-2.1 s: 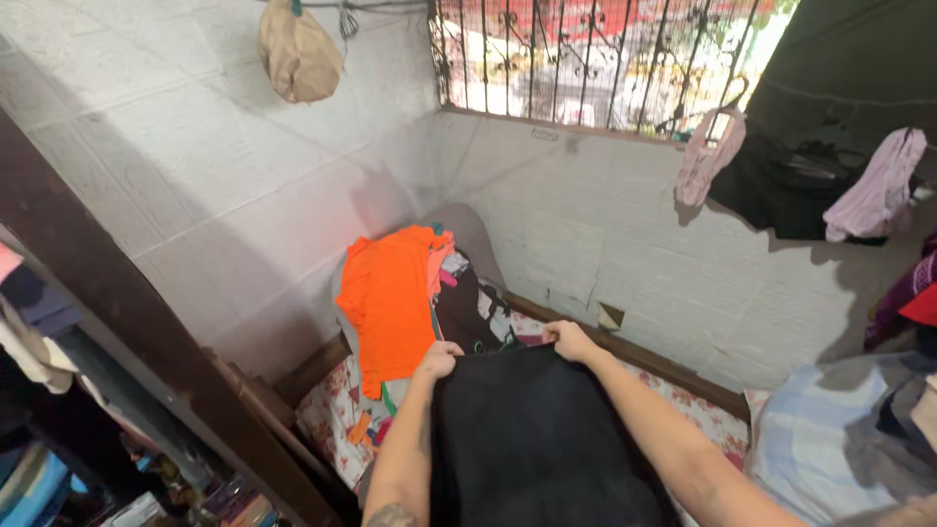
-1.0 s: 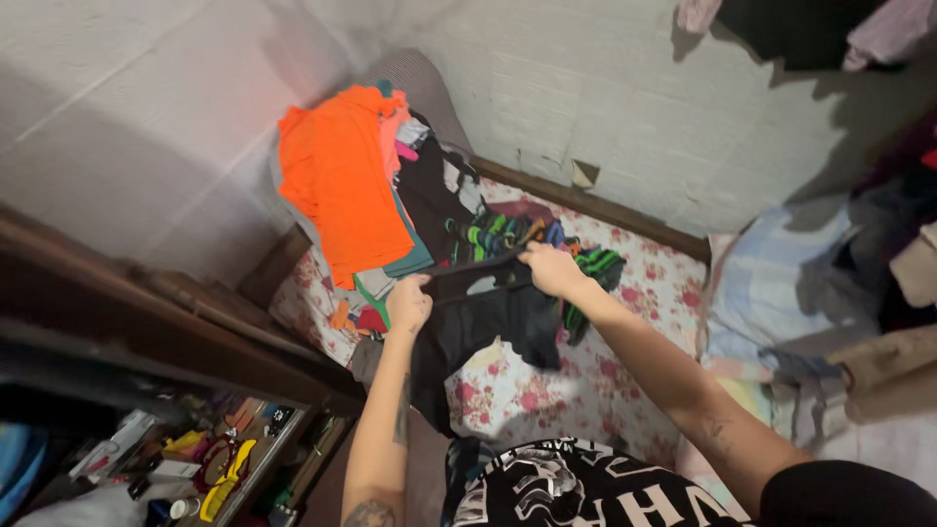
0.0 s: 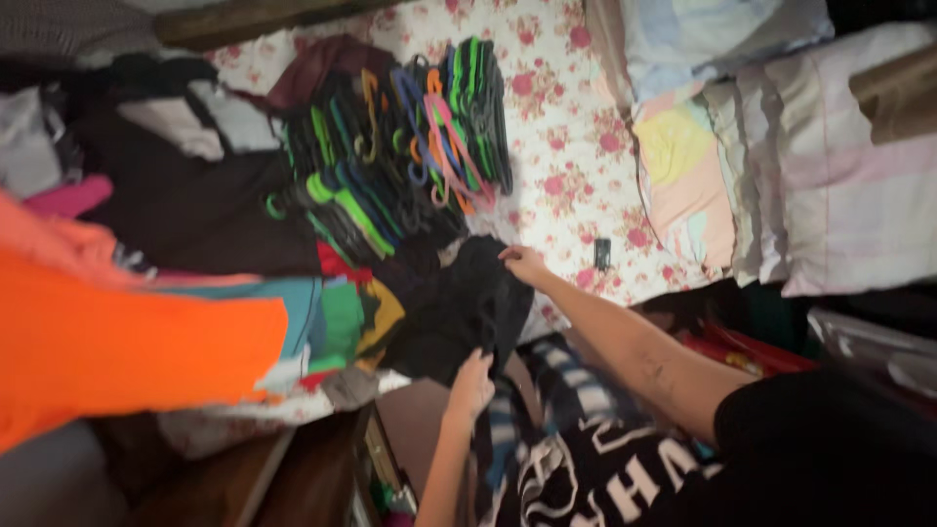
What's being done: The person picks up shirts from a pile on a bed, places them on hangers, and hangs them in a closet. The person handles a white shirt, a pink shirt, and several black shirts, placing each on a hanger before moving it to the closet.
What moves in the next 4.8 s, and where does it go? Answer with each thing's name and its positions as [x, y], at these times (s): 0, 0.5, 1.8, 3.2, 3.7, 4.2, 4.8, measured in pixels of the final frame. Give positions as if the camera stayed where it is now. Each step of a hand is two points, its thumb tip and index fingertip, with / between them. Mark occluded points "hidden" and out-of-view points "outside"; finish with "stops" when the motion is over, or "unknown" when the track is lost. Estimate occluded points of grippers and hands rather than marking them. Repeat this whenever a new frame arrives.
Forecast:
black shirt: [457, 315] [458, 330] [425, 342] outside outside outside outside
left hand: [483, 374]/[489, 353] [511, 355]/[502, 340] [472, 305]/[470, 298] outside outside outside outside
right hand: [502, 261]/[495, 254] [490, 195]/[488, 189] [489, 201]/[494, 191] outside outside outside outside

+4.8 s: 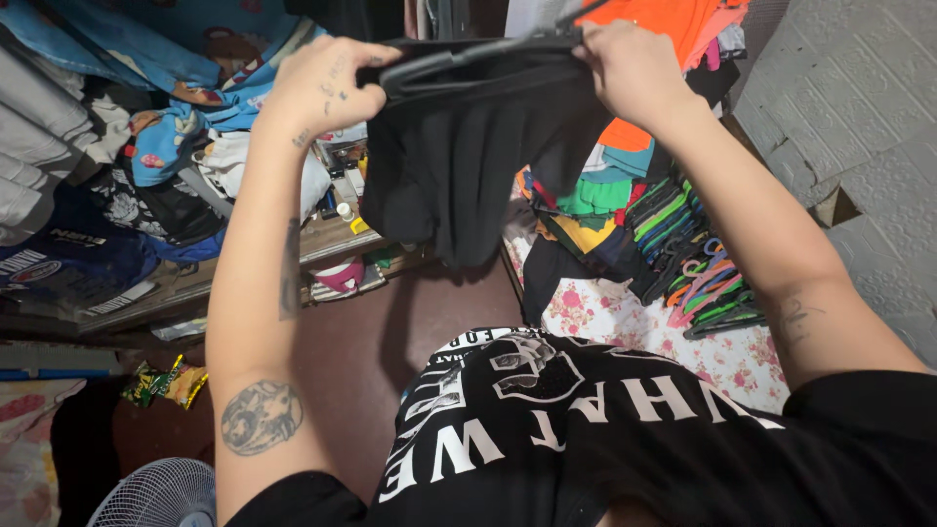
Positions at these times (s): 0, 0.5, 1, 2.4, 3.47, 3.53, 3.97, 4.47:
black shirt: [468, 158] [498, 164] [520, 166] [411, 191] outside outside outside outside
black plastic hanger: [490, 56] [537, 23] [525, 23] [342, 53] hidden hidden hidden hidden
left hand: [375, 93]/[398, 52] [459, 65]/[450, 45] [431, 78]/[426, 66] [275, 82]/[267, 75] outside outside outside outside
right hand: [587, 61]/[590, 56] [612, 37]/[617, 26] unknown

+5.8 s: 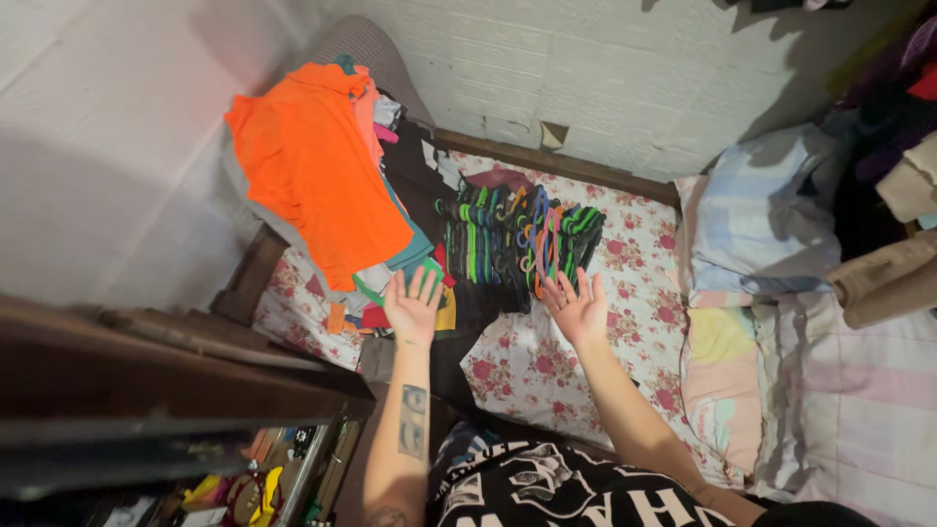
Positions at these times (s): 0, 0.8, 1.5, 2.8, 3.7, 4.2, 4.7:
bright orange shirt: [315, 168] [294, 144] [283, 140] [486, 300] [469, 280] [532, 298] [473, 252]
left hand: [391, 282]/[400, 269] [371, 182]/[355, 186] [407, 230]/[408, 228] [463, 218]/[469, 205] [379, 253]/[347, 229] [361, 226]/[364, 216] [398, 261]/[401, 251]
right hand: [599, 276]/[578, 267] [425, 212]/[414, 213] [336, 139]/[350, 137] [514, 230]/[524, 177] [520, 201]/[507, 181] [548, 152]/[531, 157] [550, 215]/[539, 202]

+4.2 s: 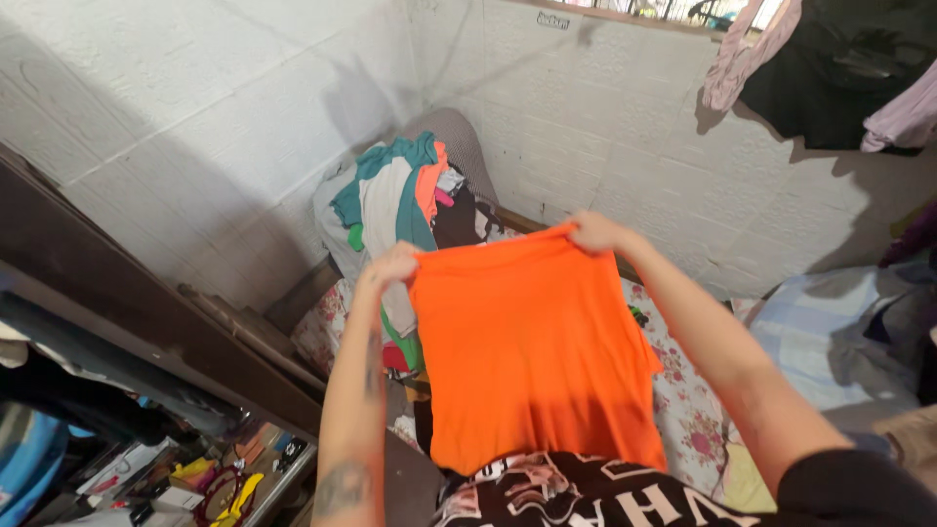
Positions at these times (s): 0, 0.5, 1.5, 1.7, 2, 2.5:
bright orange shirt: [530, 359] [482, 299] [481, 267] [475, 307] [487, 349] [502, 391]
left hand: [400, 265]/[405, 258] [422, 301]/[428, 295] [411, 279]/[412, 253] [409, 341]/[429, 341] [414, 316]/[420, 292] [440, 381]/[448, 360]
right hand: [577, 236]/[562, 239] [567, 291]/[559, 278] [549, 270]/[536, 244] [562, 322]/[527, 313] [553, 295]/[520, 264] [550, 373]/[531, 347]

